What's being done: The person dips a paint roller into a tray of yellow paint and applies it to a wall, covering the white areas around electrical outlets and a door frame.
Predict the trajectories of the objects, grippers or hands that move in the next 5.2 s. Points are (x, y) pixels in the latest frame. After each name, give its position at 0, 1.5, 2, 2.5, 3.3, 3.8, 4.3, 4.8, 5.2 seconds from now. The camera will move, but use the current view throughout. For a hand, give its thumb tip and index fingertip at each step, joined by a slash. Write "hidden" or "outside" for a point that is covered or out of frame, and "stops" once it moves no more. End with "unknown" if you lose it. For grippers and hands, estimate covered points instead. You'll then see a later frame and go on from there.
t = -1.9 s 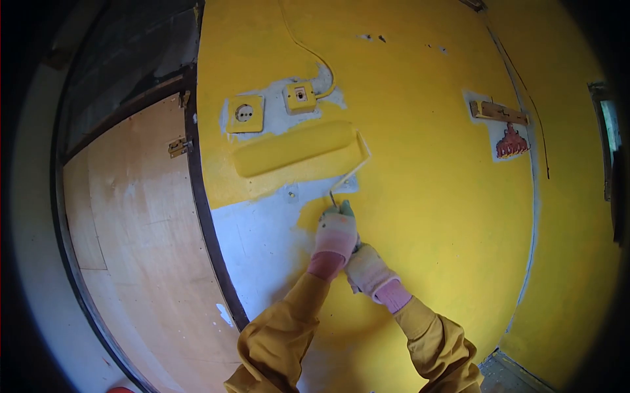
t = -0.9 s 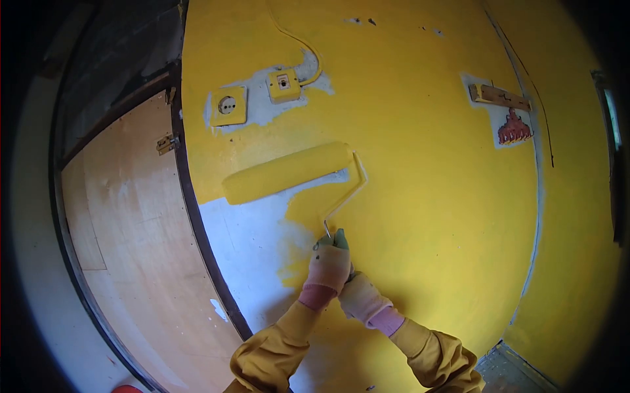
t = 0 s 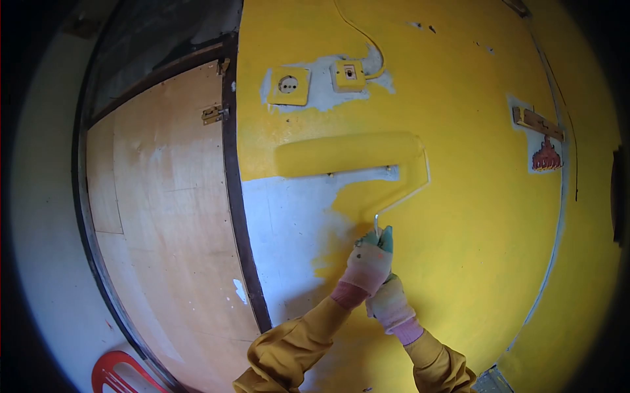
yellow paint roller: (346, 154) (417, 202) (395, 180) (399, 164) (420, 150) (429, 171) (418, 175) (410, 155) (406, 154)
left hand: (380, 252)/(381, 232) (417, 297)/(422, 281) (429, 252)/(424, 256) (431, 245)/(428, 247) (453, 238)/(451, 239) (460, 248)/(456, 251) (457, 249)/(453, 247) (453, 233)/(450, 235) (448, 234)/(442, 235)
right hand: (363, 283)/(365, 281) (390, 325)/(394, 318) (403, 292)/(410, 276) (408, 285)/(414, 273) (431, 296)/(430, 289) (438, 315)/(437, 304) (428, 289)/(433, 273) (429, 270)/(433, 262) (423, 280)/(427, 268)

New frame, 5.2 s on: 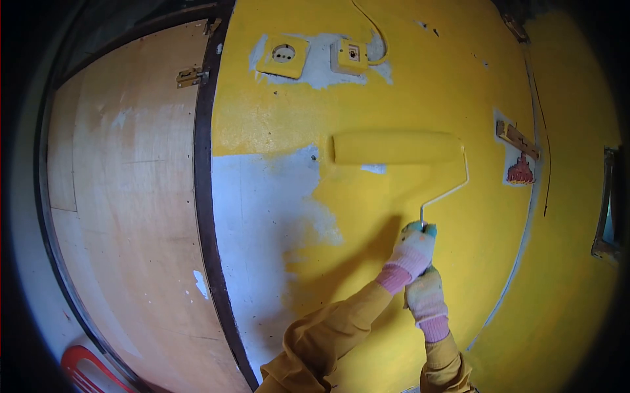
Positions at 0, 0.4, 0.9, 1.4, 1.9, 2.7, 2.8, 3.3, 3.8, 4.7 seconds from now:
yellow paint roller: (397, 147) (393, 146) (315, 140) (327, 153) (340, 82) (315, 220) (313, 224) (314, 224) (319, 205) (353, 244)
left hand: (433, 234)/(425, 235) (410, 259)/(414, 243) (365, 232)/(351, 228) (350, 259)/(351, 242) (373, 194)/(371, 176) (360, 300)/(356, 290) (356, 298)/(351, 295) (347, 307)/(345, 296) (338, 312)/(334, 300) (375, 368)/(375, 358)
right hand: (406, 279)/(409, 267) (381, 296)/(385, 288) (337, 275)/(342, 282) (332, 284)/(336, 294) (358, 215)/(363, 227) (342, 330)/(346, 314) (340, 334)/(346, 317) (328, 337)/(331, 326) (340, 324)/(342, 322) (365, 328)/(365, 335)

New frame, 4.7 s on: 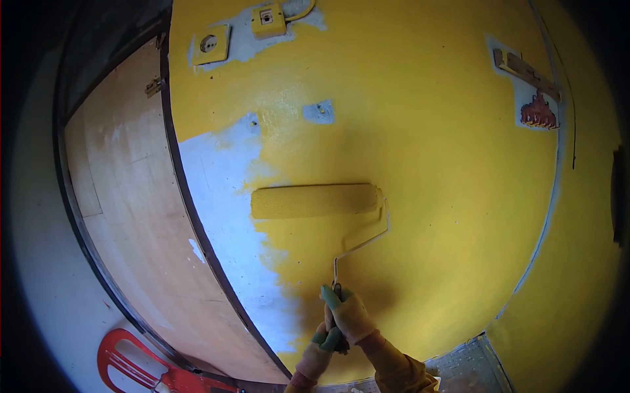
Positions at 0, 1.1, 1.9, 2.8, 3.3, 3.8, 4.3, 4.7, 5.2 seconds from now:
yellow paint roller: (315, 201) (301, 212) (258, 207) (240, 184) (240, 184) (222, 148) (224, 151) (257, 289) (261, 281)
left hand: (340, 336)/(342, 326) (355, 315)/(346, 306) (302, 324)/(295, 308) (277, 312)/(276, 305) (265, 316)/(269, 305) (241, 292)/(241, 297) (237, 287)/(235, 293) (271, 366)/(271, 372) (280, 359)/(285, 362)
right hand: (326, 292)/(328, 299) (322, 272)/(326, 276) (272, 286)/(273, 282) (242, 261)/(253, 265) (238, 270)/(248, 271) (233, 250)/(237, 251) (231, 251)/(233, 250) (259, 341)/(263, 339) (268, 339)/(268, 332)

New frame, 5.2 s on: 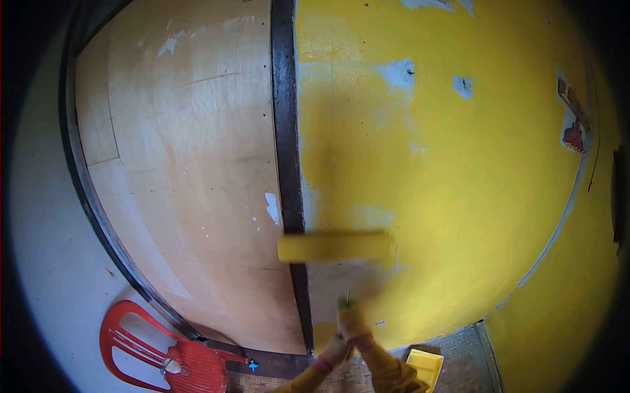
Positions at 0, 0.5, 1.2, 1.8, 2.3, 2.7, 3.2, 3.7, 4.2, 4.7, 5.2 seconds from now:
yellow paint roller: (335, 247) (337, 181) (344, 235) (344, 240) (358, 237) (363, 196) (349, 178) (363, 156) (350, 221) (359, 178) (358, 207)
left hand: (357, 334)/(355, 336) (358, 305)/(356, 305) (362, 327)/(359, 326) (366, 329)/(365, 332) (371, 348)/(367, 354) (379, 328)/(375, 335) (370, 319)/(366, 329) (368, 306)/(365, 306) (364, 345)/(359, 349) (367, 329)/(364, 323) (371, 334)/(368, 327)
right hand: (341, 312)/(341, 305) (340, 261)/(344, 267) (347, 297)/(349, 294) (350, 306)/(351, 302) (371, 293)/(363, 316) (380, 261)/(373, 289) (367, 246)/(361, 274) (374, 232)/(366, 262) (368, 274)/(353, 297) (368, 249)/(355, 258) (368, 255)/(357, 258)

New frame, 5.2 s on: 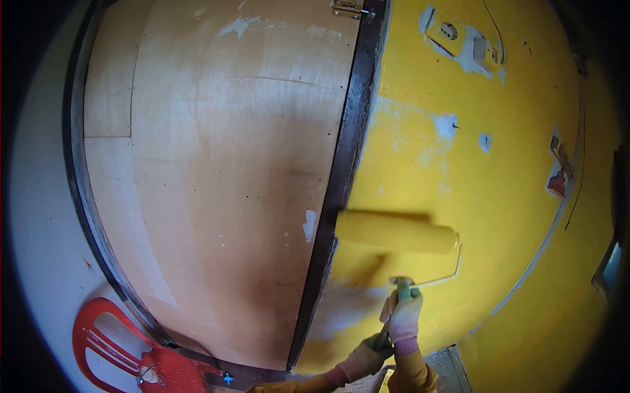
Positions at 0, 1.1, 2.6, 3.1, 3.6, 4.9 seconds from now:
yellow paint roller: (397, 233) (409, 223) (434, 186) (462, 124) (456, 99) (450, 148)
left hand: (400, 344)/(395, 339) (407, 336)/(403, 332) (420, 309)/(415, 312) (443, 272)/(436, 276) (442, 259)/(434, 265) (436, 285)/(430, 288)
right hand: (408, 274)/(396, 277) (417, 274)/(406, 279) (437, 238)/(428, 242) (459, 185)/(448, 187) (456, 163)/(444, 168) (455, 200)/(444, 205)

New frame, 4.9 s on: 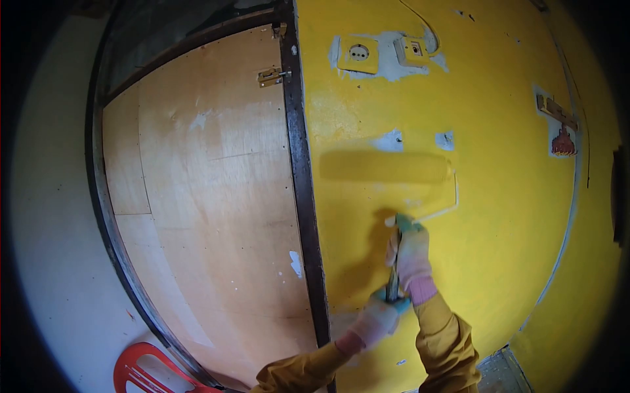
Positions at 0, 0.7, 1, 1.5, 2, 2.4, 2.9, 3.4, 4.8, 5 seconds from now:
yellow paint roller: (385, 167) (396, 152) (400, 139) (406, 131) (414, 131) (417, 145) (417, 124) (407, 123) (408, 215) (371, 197)
left hand: (407, 300)/(402, 304) (416, 290)/(411, 295) (422, 280)/(415, 283) (426, 273)/(419, 286) (434, 273)/(426, 283) (442, 280)/(431, 287) (444, 264)/(435, 273) (447, 265)/(440, 274) (421, 331)/(412, 339) (406, 321)/(400, 317)
right hand: (401, 215)/(391, 223) (411, 209)/(401, 218) (414, 195)/(403, 204) (420, 189)/(411, 199) (429, 190)/(419, 200) (432, 184)/(424, 195) (435, 181)/(427, 193) (433, 179)/(424, 192) (420, 264)/(412, 276) (399, 249)/(388, 260)

